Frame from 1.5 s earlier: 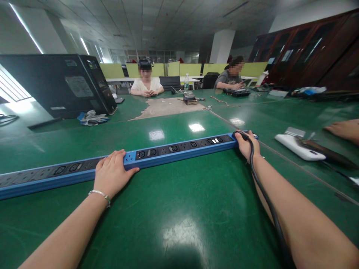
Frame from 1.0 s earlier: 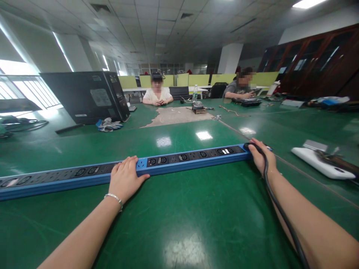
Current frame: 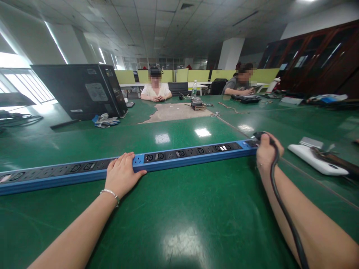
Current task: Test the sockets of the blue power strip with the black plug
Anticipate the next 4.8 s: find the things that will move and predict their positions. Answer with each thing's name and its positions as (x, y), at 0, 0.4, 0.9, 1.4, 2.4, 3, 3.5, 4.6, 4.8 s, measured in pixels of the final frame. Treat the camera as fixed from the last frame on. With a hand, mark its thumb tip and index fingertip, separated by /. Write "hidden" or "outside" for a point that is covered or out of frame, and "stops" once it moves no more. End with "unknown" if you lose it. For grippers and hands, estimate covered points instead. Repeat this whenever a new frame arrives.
black plug with cable: (260, 135) (240, 141) (238, 142) (237, 144) (238, 143) (212, 145) (210, 149) (214, 145) (196, 152)
right hand: (261, 136)/(259, 134) (243, 139)/(241, 137) (240, 141)/(238, 136) (238, 145)/(237, 140) (238, 143)/(237, 142) (213, 144)/(209, 140) (210, 148)/(207, 144) (217, 142)/(214, 139) (199, 148)/(196, 143)

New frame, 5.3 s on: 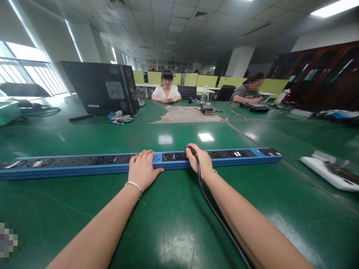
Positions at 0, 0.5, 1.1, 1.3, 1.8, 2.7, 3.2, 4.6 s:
black plug with cable: (190, 151) (188, 155) (189, 156) (189, 156) (187, 155) (155, 142) (152, 153) (155, 157)
left hand: (161, 168)/(154, 153) (161, 168)/(154, 153) (186, 161)/(189, 149) (187, 156)/(191, 151) (188, 157)/(190, 152) (159, 144)/(158, 138) (155, 156)/(156, 150) (160, 158)/(159, 152)
right hand: (187, 149)/(186, 147) (186, 155)/(185, 151) (192, 169)/(190, 153) (192, 168)/(190, 154) (194, 166)/(190, 153) stops

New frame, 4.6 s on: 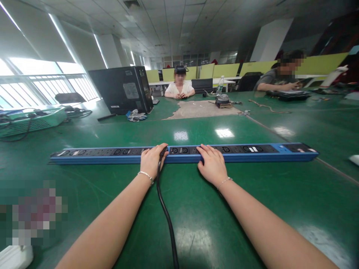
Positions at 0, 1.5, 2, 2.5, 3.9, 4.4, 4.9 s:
black plug with cable: (164, 150) (130, 144) (133, 149) (134, 150) (134, 150) (124, 142) (161, 146)
left hand: (168, 152)/(168, 145) (134, 145)/(135, 140) (137, 150)/(138, 145) (138, 152)/(139, 146) (138, 153)/(137, 145) (128, 145)/(126, 139) (162, 149)/(163, 142)

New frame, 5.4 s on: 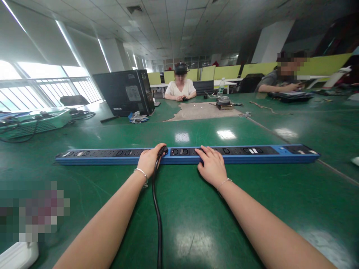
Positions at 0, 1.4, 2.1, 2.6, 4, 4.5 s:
black plug with cable: (164, 150) (164, 152) (164, 151) (163, 152) (195, 148) (197, 151)
left hand: (163, 153)/(165, 146) (167, 155)/(168, 148) (167, 154)/(168, 148) (167, 154)/(167, 148) (198, 150)/(196, 144) (199, 156)/(198, 146)

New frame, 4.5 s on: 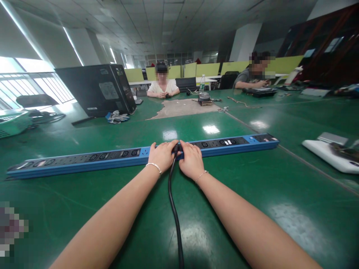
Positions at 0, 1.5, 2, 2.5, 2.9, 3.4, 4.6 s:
black plug with cable: (177, 147) (176, 146) (176, 145) (181, 138) (216, 138) stops
left hand: (179, 152)/(178, 142) (170, 156)/(162, 145) stops
right hand: (183, 158)/(180, 142) (173, 148)/(174, 144) (173, 147)/(174, 142) (177, 140)/(177, 134) (215, 136)/(211, 137) (215, 140)/(213, 138) (214, 143)/(214, 138)

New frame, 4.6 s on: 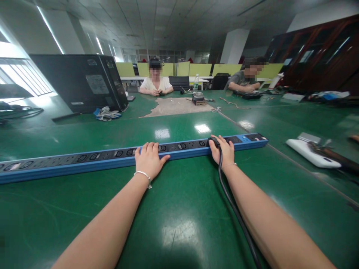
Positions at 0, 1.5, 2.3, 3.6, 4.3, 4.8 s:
black plug with cable: (213, 140) (239, 138) (239, 138) (247, 137) (247, 138) (243, 136)
right hand: (210, 142)/(210, 137) (238, 139)/(238, 136) (238, 139)/(236, 137) (247, 138)/(245, 136) (247, 138)/(246, 136) (245, 135)/(246, 131)

